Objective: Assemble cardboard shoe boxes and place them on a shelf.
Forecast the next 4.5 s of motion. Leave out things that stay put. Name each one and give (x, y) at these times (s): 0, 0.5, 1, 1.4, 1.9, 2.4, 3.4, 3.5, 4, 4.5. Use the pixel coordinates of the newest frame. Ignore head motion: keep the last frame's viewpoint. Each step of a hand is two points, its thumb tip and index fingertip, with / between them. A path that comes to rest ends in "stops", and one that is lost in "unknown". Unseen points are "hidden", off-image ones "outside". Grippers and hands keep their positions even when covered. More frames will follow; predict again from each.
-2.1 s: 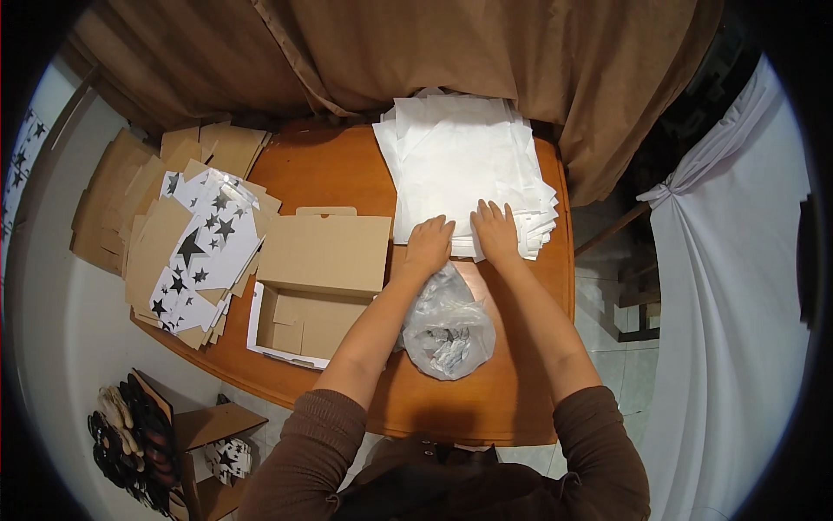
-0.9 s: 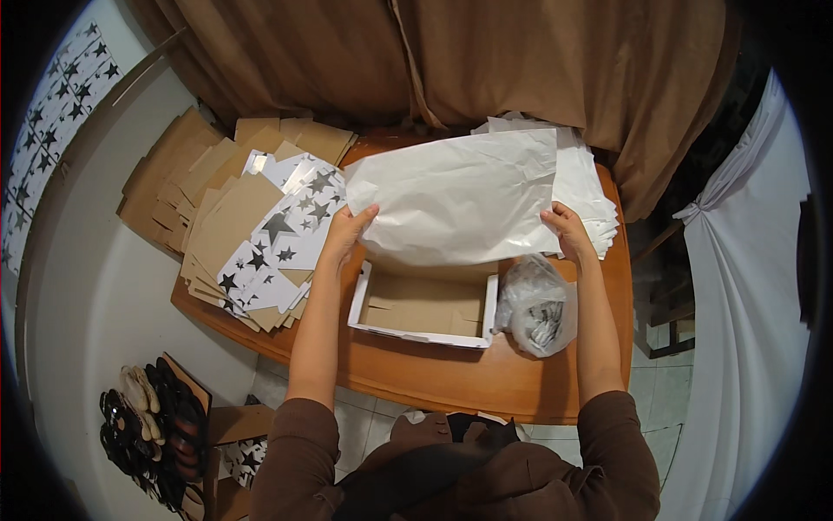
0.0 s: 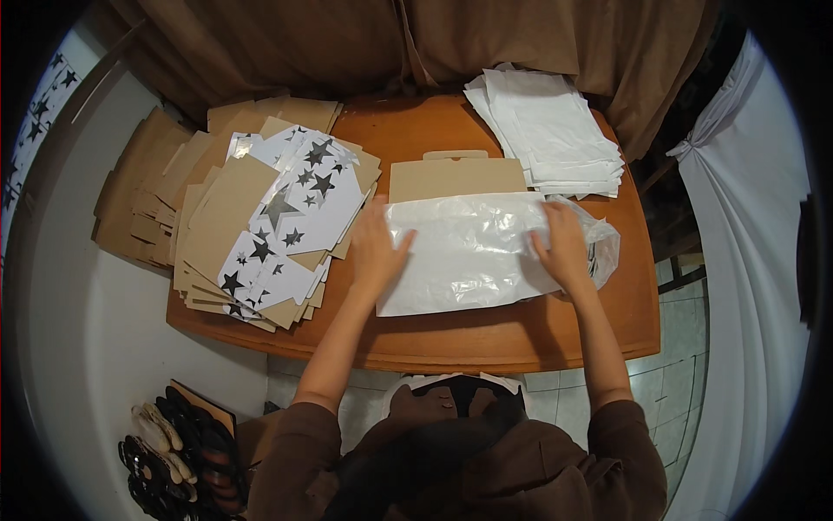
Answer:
star-patterned shoe box: (457, 185) (457, 185) (457, 185) (457, 185) (457, 185) (457, 185) (457, 185) (457, 185) (457, 185) (462, 229)
white tissue paper sheet: (466, 253) (465, 250) (462, 264) stops
small silica gel packet: hidden hidden hidden hidden hidden hidden hidden (567, 276) (537, 259) (442, 260)
left hand: (412, 232)/(384, 199) (456, 289)/(459, 249) (444, 299)/(452, 253) (442, 304)/(446, 249) (409, 294)/(417, 245) (402, 272)/(410, 245) (572, 291)/(567, 283) (577, 284)/(570, 277) (544, 261)/(540, 259) (410, 265)/(409, 261)
right hand: (534, 234)/(542, 205) (472, 284)/(456, 247) unknown

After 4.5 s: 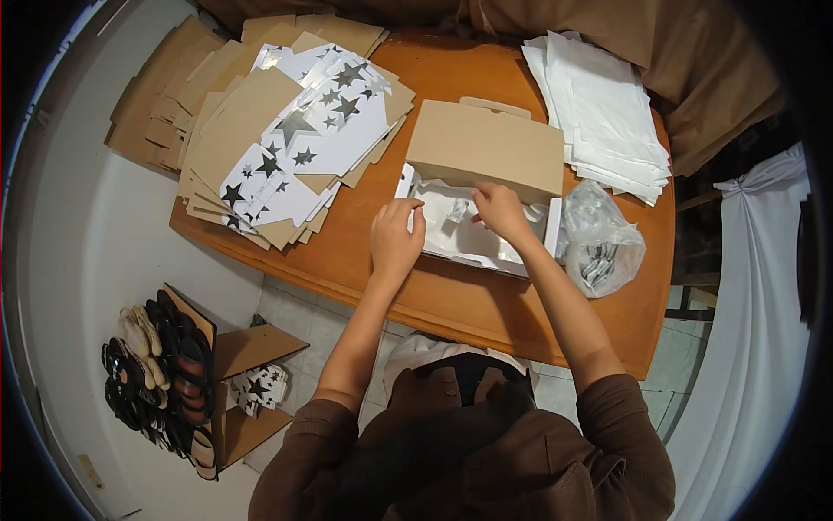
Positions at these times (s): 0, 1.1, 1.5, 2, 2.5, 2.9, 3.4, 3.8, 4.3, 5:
star-patterned shoe box: (482, 186) (450, 168) (466, 173) (477, 195) (461, 227) (455, 215) (454, 214) (450, 214) (450, 211) (447, 208)
left hand: (417, 210)/(418, 206) (400, 235)/(390, 246) (404, 193)/(392, 177) (431, 131)/(429, 84) (422, 214)/(458, 204) (425, 218)/(462, 206) (426, 219)/(462, 205) (431, 215)/(461, 208) (430, 221)/(454, 212) (431, 239)/(443, 225)
right hand: (474, 196)/(474, 194) (419, 171)/(418, 170) (563, 151)/(585, 140) (589, 157)/(588, 143) (507, 255)/(508, 235) (490, 273)/(484, 246) (476, 273)/(474, 258) (487, 278)/(487, 263) (495, 255)/(483, 228) (496, 253)/(485, 231)

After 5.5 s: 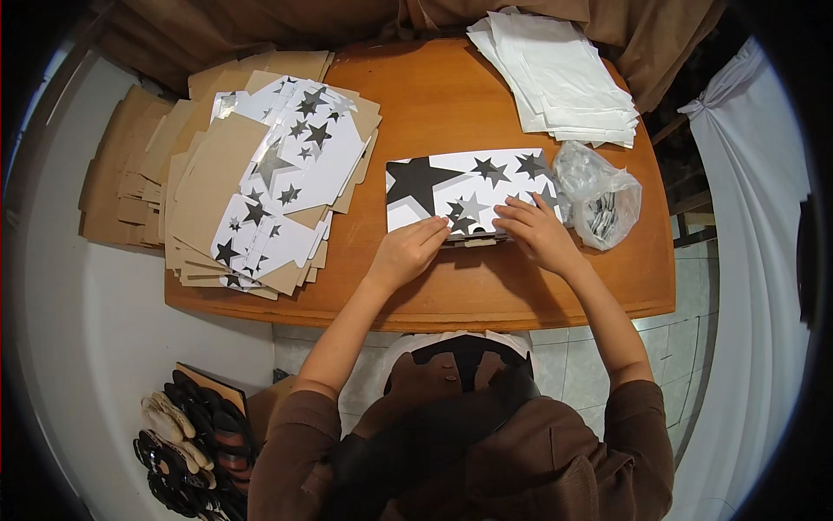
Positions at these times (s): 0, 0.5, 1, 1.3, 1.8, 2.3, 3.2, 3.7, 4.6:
left hand: (439, 239)/(445, 229) (445, 244)/(446, 234) (442, 245)/(445, 235) (443, 244)/(443, 236) (443, 245)/(442, 239) (473, 258)/(469, 250) (465, 250)/(470, 241) (462, 250)/(468, 237) (490, 239)/(485, 200)
right hand: (512, 236)/(500, 224) (507, 239)/(507, 232) (508, 240)/(504, 230) (506, 246)/(496, 229) (503, 248)/(492, 235) (493, 258)/(493, 248) (494, 251)/(492, 238) (493, 252)/(491, 238) (500, 188)/(492, 166)

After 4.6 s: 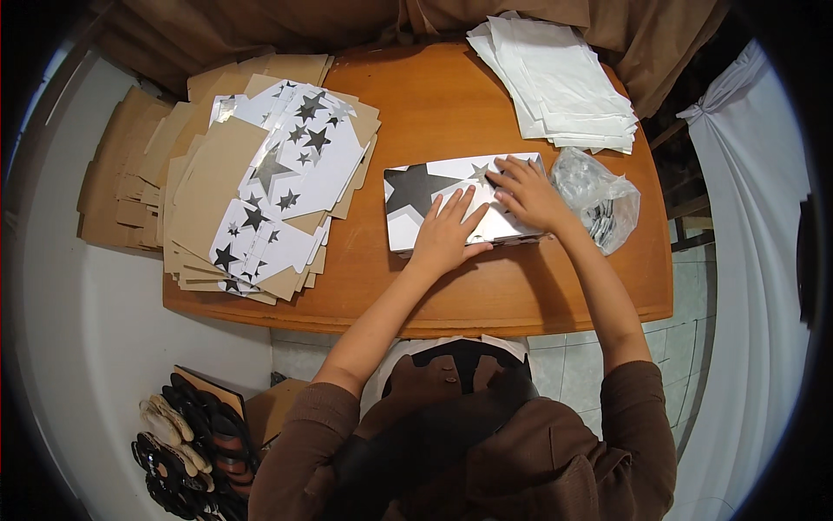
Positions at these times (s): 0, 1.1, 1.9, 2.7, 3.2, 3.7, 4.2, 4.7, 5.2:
star-patterned shoe box: (465, 203) (472, 204) (491, 202) (473, 213) (173, 361) hidden hidden hidden hidden
left hand: (489, 246)/(484, 207) (425, 223)/(415, 203) (470, 282)/(434, 226) (475, 286)/(485, 248) (280, 372)/(215, 383) unknown
right hand: (499, 195)/(491, 173) (515, 220)/(525, 225) (543, 225)/(534, 188) (512, 250)/(489, 237) (280, 318)/(232, 348) unknown

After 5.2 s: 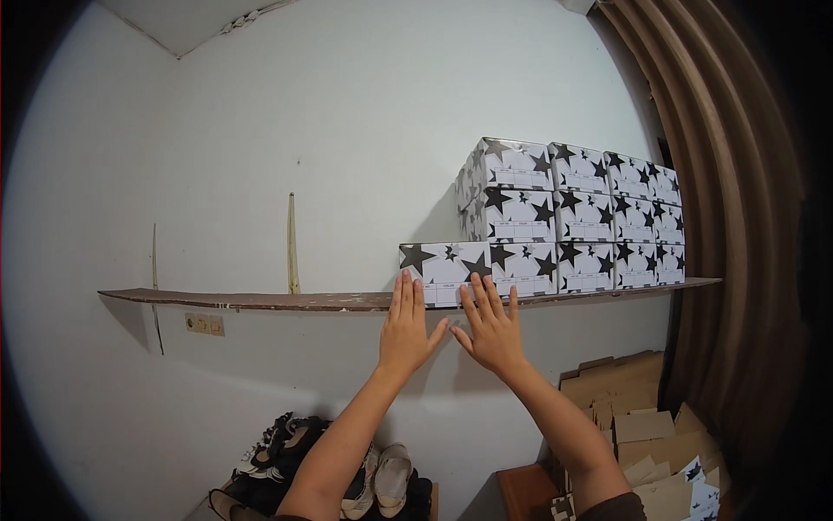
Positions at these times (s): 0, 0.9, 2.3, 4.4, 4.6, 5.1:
left hand: (444, 320)/(415, 282) (446, 331)/(438, 299) unknown

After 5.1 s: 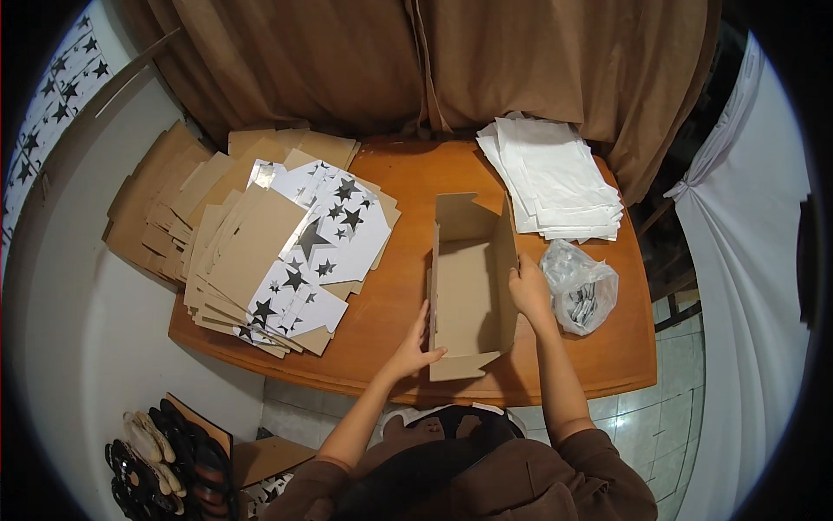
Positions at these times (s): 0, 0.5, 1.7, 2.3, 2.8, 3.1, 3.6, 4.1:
star-patterned shoe box: (470, 289) (468, 287) (459, 288) (452, 280) stops
left hand: (447, 350)/(424, 301) (443, 343)/(458, 313) (440, 252)/(439, 222) (481, 334)/(486, 320) (469, 312)/(459, 315) (463, 316)/(452, 320) (464, 309)/(456, 313) (462, 277)/(466, 252)
right hand: (515, 269)/(517, 257) (484, 280)/(496, 249) (465, 290)/(477, 258) (476, 280)/(480, 257) (484, 281)/(485, 261) (484, 284)/(482, 264) (486, 284)/(478, 265) (482, 282)/(480, 257)

